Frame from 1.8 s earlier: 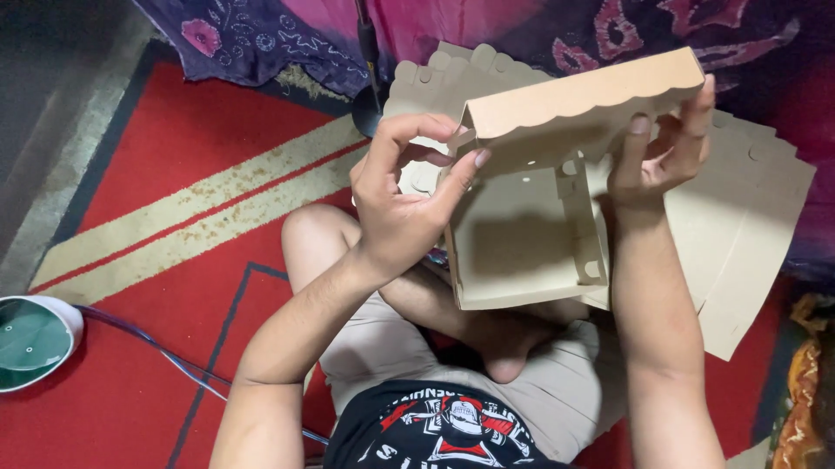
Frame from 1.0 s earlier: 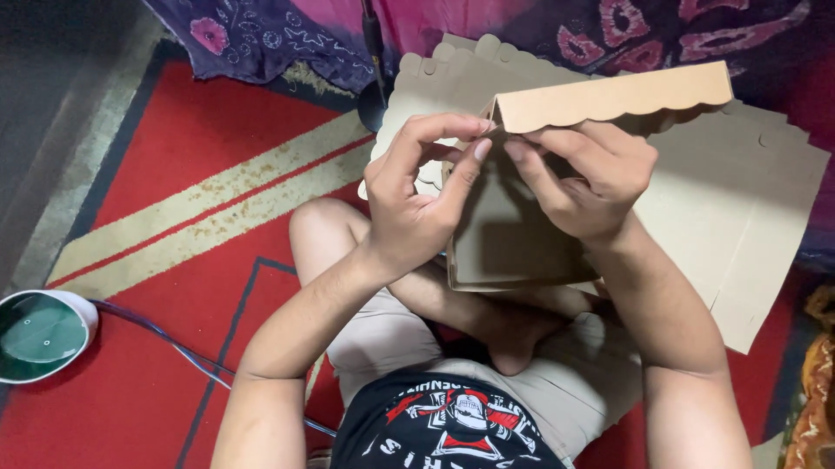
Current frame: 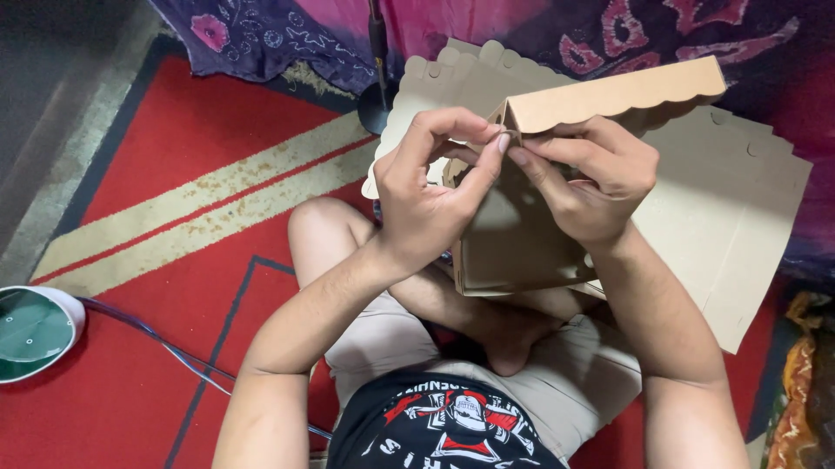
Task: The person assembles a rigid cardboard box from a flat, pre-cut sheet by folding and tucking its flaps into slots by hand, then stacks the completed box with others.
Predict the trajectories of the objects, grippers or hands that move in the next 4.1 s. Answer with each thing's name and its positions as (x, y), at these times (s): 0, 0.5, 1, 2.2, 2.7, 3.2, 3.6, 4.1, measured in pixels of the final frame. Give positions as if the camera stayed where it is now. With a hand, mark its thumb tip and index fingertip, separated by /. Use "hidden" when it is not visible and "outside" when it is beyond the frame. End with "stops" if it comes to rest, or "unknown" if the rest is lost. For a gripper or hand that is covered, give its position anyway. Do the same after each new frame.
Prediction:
brown cardboard box with scalloped lid: (548, 176) (545, 172) (539, 180) (528, 180) (531, 182) (526, 179) (527, 171) (520, 173)
left hand: (501, 137)/(482, 130) (503, 139)/(485, 128) (491, 146)/(479, 139) (490, 150)/(481, 122) (502, 158)/(488, 119) (495, 153)/(482, 118) (483, 152)/(474, 110) (481, 153)/(485, 119)
right hand: (513, 145)/(529, 140) (509, 149)/(528, 152) (512, 143)/(520, 138) (520, 145)/(518, 141) (518, 157)/(517, 154) (510, 187)/(494, 174) (495, 206)/(487, 162) (535, 194)/(535, 137)

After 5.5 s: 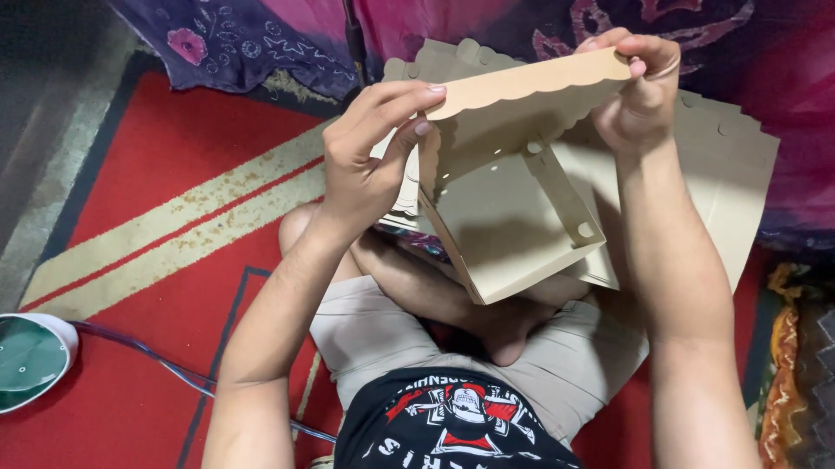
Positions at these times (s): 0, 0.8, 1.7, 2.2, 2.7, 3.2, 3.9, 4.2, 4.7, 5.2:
left hand: (423, 113)/(437, 95) (435, 120)/(440, 69) (433, 126)/(449, 82) (438, 127)/(450, 82) (441, 130)/(452, 86) (442, 132)/(453, 88) (457, 137)/(469, 95) (456, 136)/(468, 96) (456, 136)/(469, 95) (450, 139)/(471, 96)
right hand: (634, 73)/(623, 47) (606, 91)/(649, 30) (581, 134)/(575, 144) (551, 149)/(572, 144) (558, 159)/(570, 159) (562, 151)/(578, 149) (560, 145)/(579, 136) (561, 141)/(577, 143) (569, 150)/(595, 162) (558, 138)/(592, 163)

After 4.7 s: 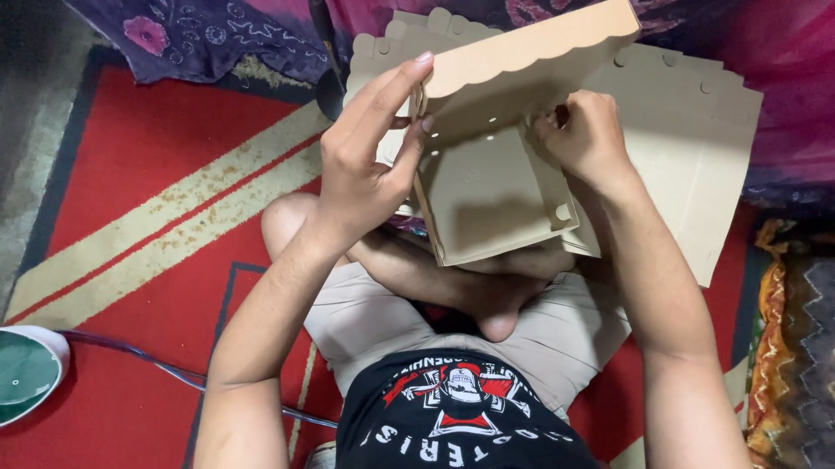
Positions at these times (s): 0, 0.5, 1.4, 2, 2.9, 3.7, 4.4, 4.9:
brown cardboard box with scalloped lid: (501, 133) (501, 136) (504, 150) (504, 170) (485, 180) (484, 175) (480, 166) (479, 157)
left hand: (420, 114)/(425, 69) (414, 118)/(428, 70) (403, 135)/(416, 84) (425, 199)/(434, 161) (414, 215)/(427, 188) (432, 247)/(441, 215) (436, 238)/(437, 207) (433, 234)/(425, 200)
right hand: (546, 121)/(573, 132) (534, 109)/(569, 133) (552, 111)/(560, 69) (559, 168)/(586, 112) (549, 240)/(562, 197) (549, 238)/(558, 213) (537, 230)/(548, 204) (547, 220)/(551, 198)

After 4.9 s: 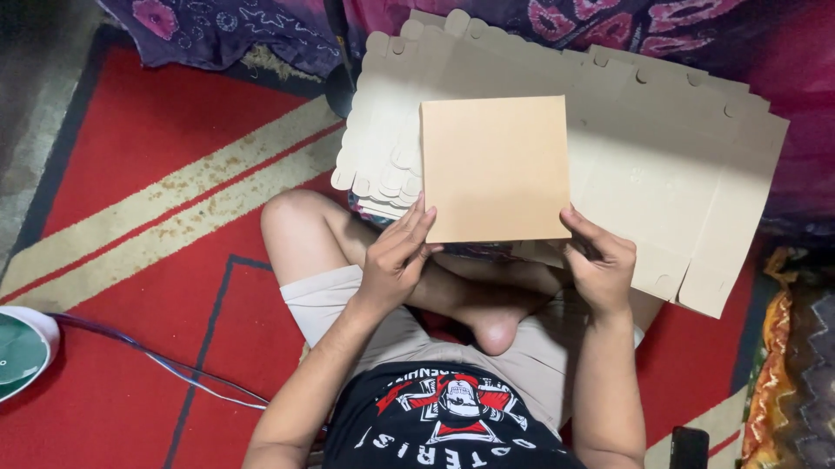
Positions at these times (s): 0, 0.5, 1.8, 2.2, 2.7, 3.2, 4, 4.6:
brown cardboard box with scalloped lid: (494, 169) (496, 161) (492, 155) (407, 151) (251, 133) (217, 113) (275, 126) (277, 129)
left hand: (441, 246)/(437, 211) (436, 235)/(430, 215) (449, 180)/(402, 112) (345, 192)/(291, 141) (197, 191)/(156, 171) (182, 161)/(157, 153) (242, 165)/(236, 159) (256, 166)/(233, 156)
right hand: (559, 237)/(565, 216) (564, 234)/(568, 219) (529, 183)/(582, 117) (461, 164)/(484, 92) (283, 105)/(272, 47) (223, 81)/(184, 60) (278, 102)/(248, 70) (293, 96)/(254, 84)

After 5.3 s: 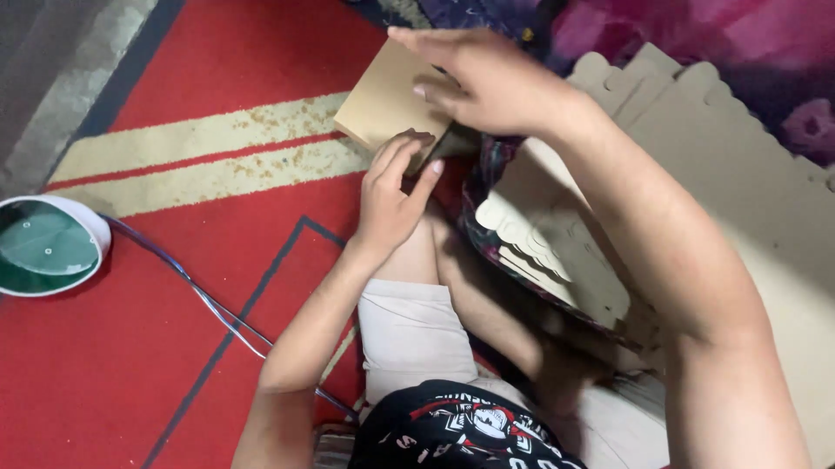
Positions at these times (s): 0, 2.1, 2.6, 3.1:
flat pre-cut cardboard sheet: (724, 221) (711, 223) (627, 188) (626, 209)
left hand: (437, 164)/(431, 141) (826, 170)/(782, 205) (562, 123)/(569, 99) (715, 170)/(731, 147)

